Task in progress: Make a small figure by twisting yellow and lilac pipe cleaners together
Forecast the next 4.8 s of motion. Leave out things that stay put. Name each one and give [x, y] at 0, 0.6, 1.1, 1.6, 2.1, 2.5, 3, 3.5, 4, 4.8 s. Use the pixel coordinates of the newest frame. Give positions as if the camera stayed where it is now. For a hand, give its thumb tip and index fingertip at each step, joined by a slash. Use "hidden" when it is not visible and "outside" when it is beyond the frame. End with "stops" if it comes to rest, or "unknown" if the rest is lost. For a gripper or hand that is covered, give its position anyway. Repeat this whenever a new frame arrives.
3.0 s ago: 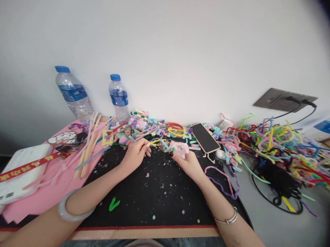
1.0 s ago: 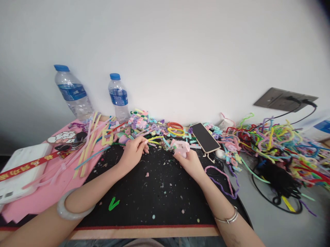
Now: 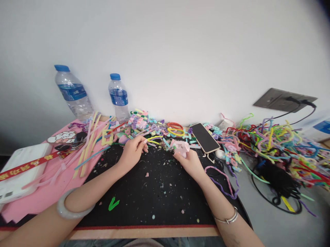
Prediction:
pink glue gun: [179, 146] [179, 146] [178, 147] [181, 148] [196, 142] [175, 148] [172, 145] stops
yellow pipe cleaner: [156, 138] [156, 139] [157, 140] [158, 140] [161, 130] [156, 123] [178, 154] stops
left hand: [147, 140]/[147, 146] [147, 140]/[147, 147] [146, 142]/[148, 147] [145, 142]/[148, 146] [143, 136]/[142, 141] [140, 134]/[140, 140] [157, 153]/[157, 160] [157, 152]/[156, 158] [157, 150]/[156, 157] [160, 155]/[158, 161]
right hand: [175, 154]/[178, 158] [176, 154]/[178, 158] [175, 155]/[179, 158] [177, 153]/[177, 153] [189, 144]/[188, 141] [179, 155]/[180, 147] [180, 149]/[180, 159] [179, 148]/[178, 146] [178, 149]/[177, 154] [180, 149]/[182, 157]

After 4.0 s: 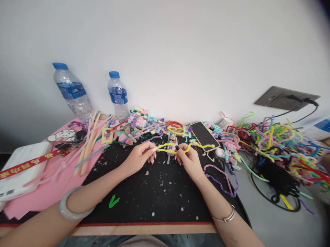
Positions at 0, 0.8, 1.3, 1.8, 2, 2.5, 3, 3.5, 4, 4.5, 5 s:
left hand: [157, 148]/[155, 155] [160, 154]/[158, 160] [161, 156]/[158, 162] [158, 160]/[159, 150] [158, 160]/[161, 152] [158, 160]/[159, 157] [157, 158]/[159, 157] stops
right hand: [177, 148]/[177, 152] [180, 148]/[182, 155] [180, 148]/[181, 155] [179, 149]/[180, 156] [176, 152]/[179, 160] [175, 153]/[179, 160] [176, 152]/[178, 159] [176, 151]/[179, 159] [176, 151]/[178, 158] [176, 151]/[177, 154] [176, 150]/[177, 153]

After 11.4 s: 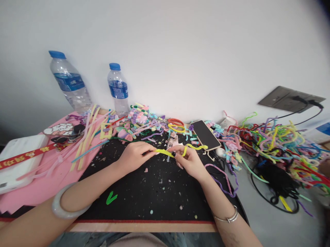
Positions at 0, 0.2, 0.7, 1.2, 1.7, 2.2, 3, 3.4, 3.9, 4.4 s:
yellow pipe cleaner: [173, 156] [173, 156] [173, 157] [173, 157] [173, 158] [173, 158] [174, 158] [174, 158] [174, 159] [179, 150]
right hand: [174, 154]/[168, 150] [174, 154]/[167, 151] [174, 155]/[167, 151] [174, 155]/[167, 152] [174, 155]/[167, 152] [174, 156]/[167, 152] [174, 156]/[167, 153] [174, 156]/[167, 153] [173, 156]/[167, 153] [179, 148]/[178, 146]

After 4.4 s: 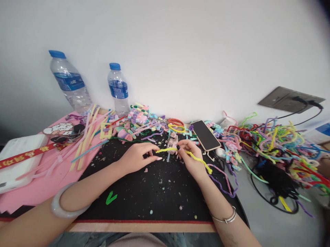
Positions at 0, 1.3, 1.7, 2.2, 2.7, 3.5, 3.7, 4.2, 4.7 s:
yellow pipe cleaner: [179, 150] [181, 163] [180, 159] [177, 153] [173, 152] [170, 150] stops
left hand: [159, 157]/[160, 151] [161, 158]/[164, 157] [161, 161]/[164, 160] [160, 160]/[164, 161] [161, 161]/[165, 164] [162, 165]/[163, 165] [161, 162]/[163, 163] stops
right hand: [179, 148]/[178, 146] [172, 155]/[172, 161] [171, 157]/[172, 164] [169, 156]/[172, 165] [168, 156]/[171, 164] [167, 157]/[172, 166] [167, 156]/[170, 165] stops

